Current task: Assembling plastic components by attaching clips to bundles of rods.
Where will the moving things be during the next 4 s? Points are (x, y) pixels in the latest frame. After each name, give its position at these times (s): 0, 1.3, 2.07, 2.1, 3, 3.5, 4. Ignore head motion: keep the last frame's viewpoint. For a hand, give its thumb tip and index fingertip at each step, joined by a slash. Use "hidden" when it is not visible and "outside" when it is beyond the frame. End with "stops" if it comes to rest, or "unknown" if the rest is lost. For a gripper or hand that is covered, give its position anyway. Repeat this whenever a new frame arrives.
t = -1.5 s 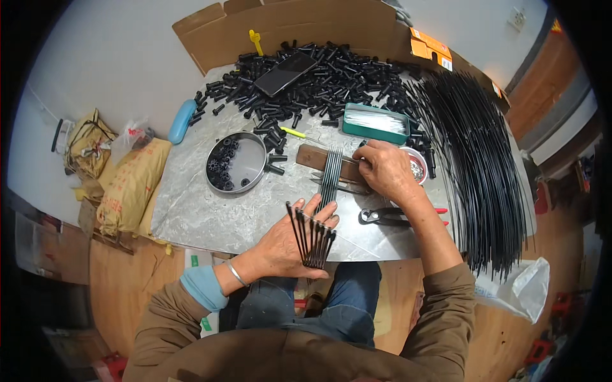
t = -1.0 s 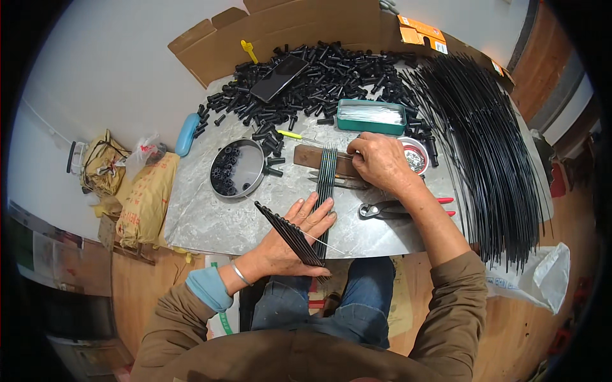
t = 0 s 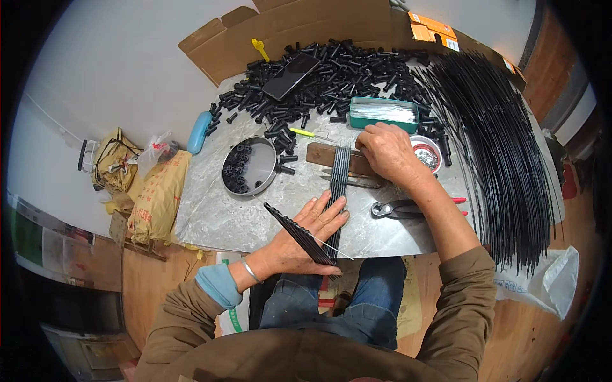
thin silver wire pin: (346, 149) hidden (363, 155) (363, 155) (366, 155) (353, 151) (352, 151)
right hand: (366, 146)/(366, 145) (387, 113)/(390, 111) (389, 155)/(386, 154) (388, 155)/(386, 154) (394, 157)/(391, 155) (377, 150)/(374, 148) (375, 149)/(375, 147)

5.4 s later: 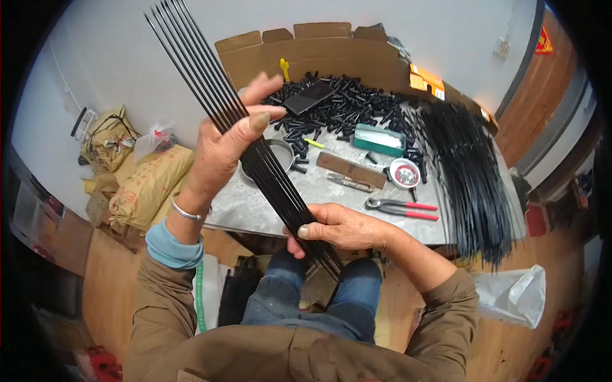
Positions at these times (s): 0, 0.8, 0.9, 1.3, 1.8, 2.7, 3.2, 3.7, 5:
bundle of black rods: (256, 158) (304, 310) (286, 314) (365, 179) (319, 256) (314, 300) (316, 292) (314, 296) (314, 302)
left hand: (263, 122)/(280, 118) (310, 314)/(305, 319) (308, 308)/(304, 314) (341, 228)/(346, 235) (315, 275)/(326, 276) (326, 257)/(336, 265) (330, 253)/(339, 255) (329, 257)/(335, 259) (327, 259)/(335, 259)
right hand: (305, 234)/(297, 238) (324, 314)/(325, 308) (309, 308)/(310, 300) (307, 288)/(311, 268) (305, 327)/(304, 315) (368, 212)/(343, 236) (377, 132)/(380, 130) (381, 131)/(384, 130) (361, 204)/(362, 203)

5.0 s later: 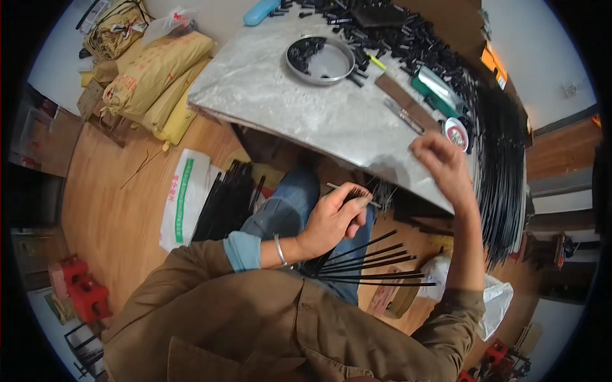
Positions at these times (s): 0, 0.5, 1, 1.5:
thin silver wire pin: (354, 195) (346, 208) (348, 206) (352, 208)
left hand: (361, 200)/(366, 201) (363, 217)/(366, 215) (362, 212)/(365, 210) (367, 215)/(368, 213)
right hand: (415, 150)/(415, 151) (380, 222)/(382, 217) (382, 217)/(382, 211) (385, 219)/(386, 212)

